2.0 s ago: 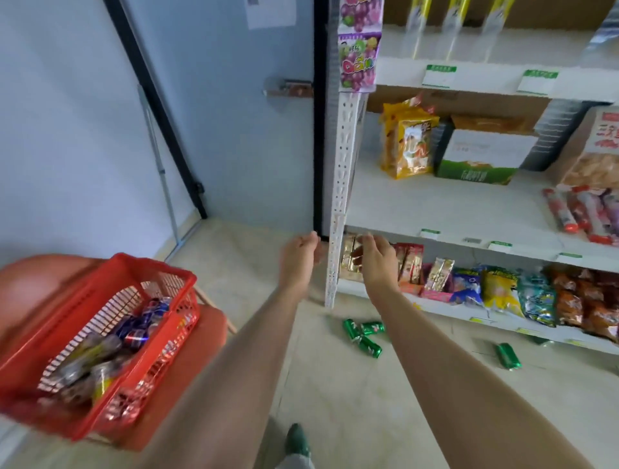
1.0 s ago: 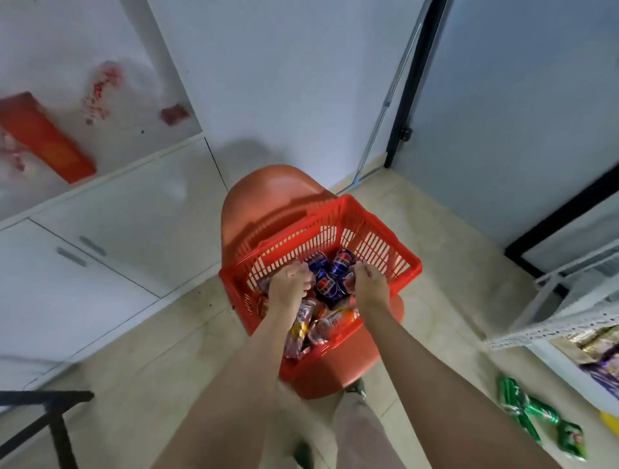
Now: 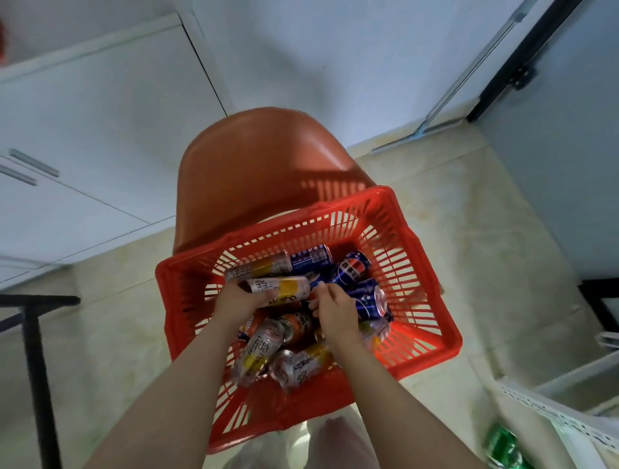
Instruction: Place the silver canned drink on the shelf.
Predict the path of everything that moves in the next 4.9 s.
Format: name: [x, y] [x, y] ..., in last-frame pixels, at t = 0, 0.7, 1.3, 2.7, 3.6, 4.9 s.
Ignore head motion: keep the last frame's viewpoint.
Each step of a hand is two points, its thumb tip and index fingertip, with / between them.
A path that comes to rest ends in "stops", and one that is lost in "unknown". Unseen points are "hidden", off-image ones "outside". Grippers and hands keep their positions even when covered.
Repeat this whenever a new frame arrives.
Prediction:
silver can with yellow band: [277, 290] [291, 427] hidden hidden hidden hidden
left hand: [278, 293]/[253, 281] outside/[296, 352] unknown
right hand: [321, 282]/[311, 295] [355, 440]/[330, 392] unknown

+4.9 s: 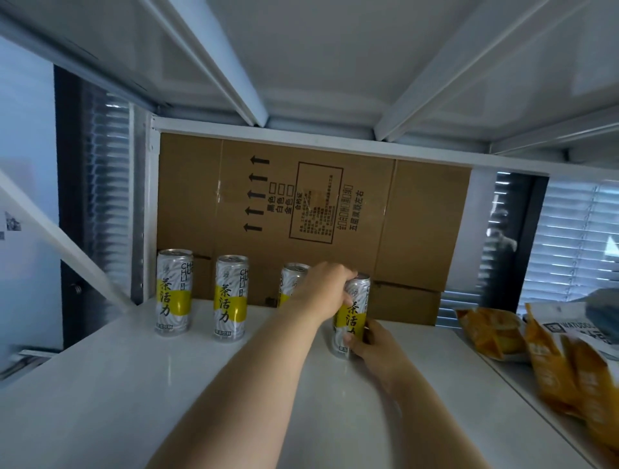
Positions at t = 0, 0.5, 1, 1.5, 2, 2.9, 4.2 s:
left hand: [348, 296]/[354, 265] [314, 275]/[300, 248] [168, 367]/[188, 357] outside unknown
right hand: [343, 337]/[343, 323] [371, 306]/[390, 312] [296, 399]/[277, 409] outside unknown

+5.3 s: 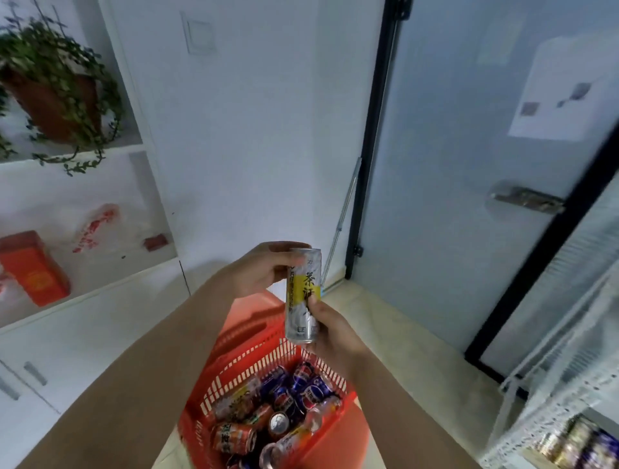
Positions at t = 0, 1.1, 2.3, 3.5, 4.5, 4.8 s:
silver can with yellow band: [303, 295] outside outside outside outside outside
left hand: [304, 265]/[312, 254] outside outside outside outside outside
right hand: [302, 300]/[290, 308] outside outside outside outside outside

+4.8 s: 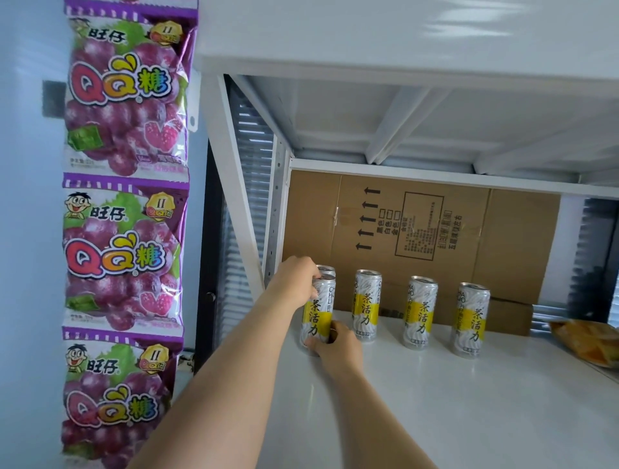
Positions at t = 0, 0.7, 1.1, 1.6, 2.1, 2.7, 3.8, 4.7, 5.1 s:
left hand: [314, 294]/[316, 272] [298, 289]/[284, 277] [317, 355]/[329, 353] outside unknown
right hand: [307, 340]/[317, 331] [321, 343]/[334, 341] [359, 393]/[351, 391] outside unknown

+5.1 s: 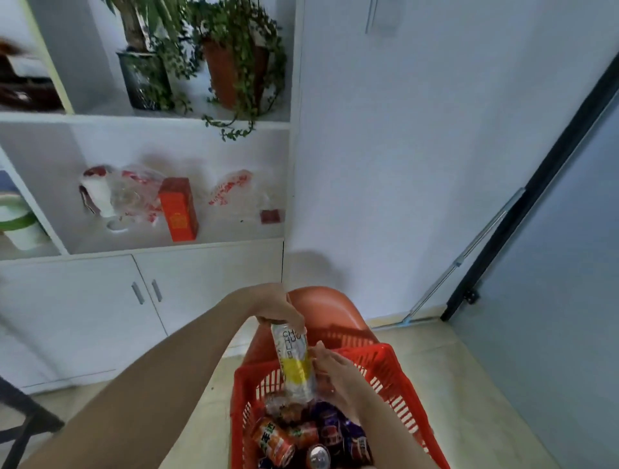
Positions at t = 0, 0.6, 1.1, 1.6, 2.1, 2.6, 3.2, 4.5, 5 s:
silver can with yellow band: [294, 361] [351, 297] outside hidden hidden hidden hidden hidden hidden
left hand: [302, 331]/[285, 330] [374, 261]/[376, 250] outside unknown
right hand: [313, 346]/[303, 357] [351, 316]/[344, 297] outside/[602, 384] unknown

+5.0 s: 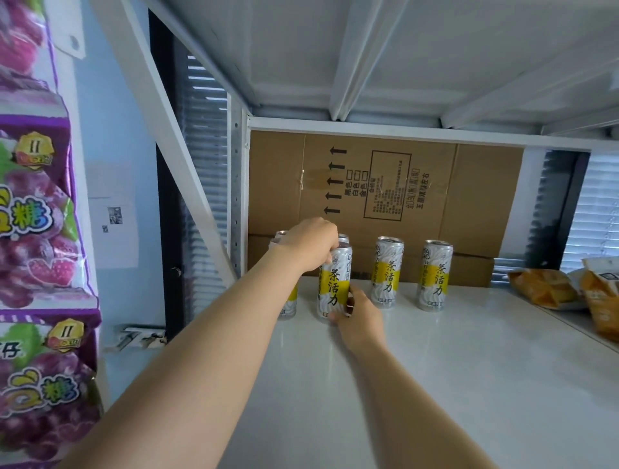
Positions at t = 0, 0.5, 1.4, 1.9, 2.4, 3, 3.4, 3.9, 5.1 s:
left hand: [325, 254]/[320, 257] [324, 252]/[321, 256] [312, 268]/[311, 266] [290, 328]/[301, 336] outside unknown
right hand: [332, 312]/[338, 295] [337, 312]/[339, 312] [340, 295]/[341, 306] [368, 347]/[357, 352] outside unknown

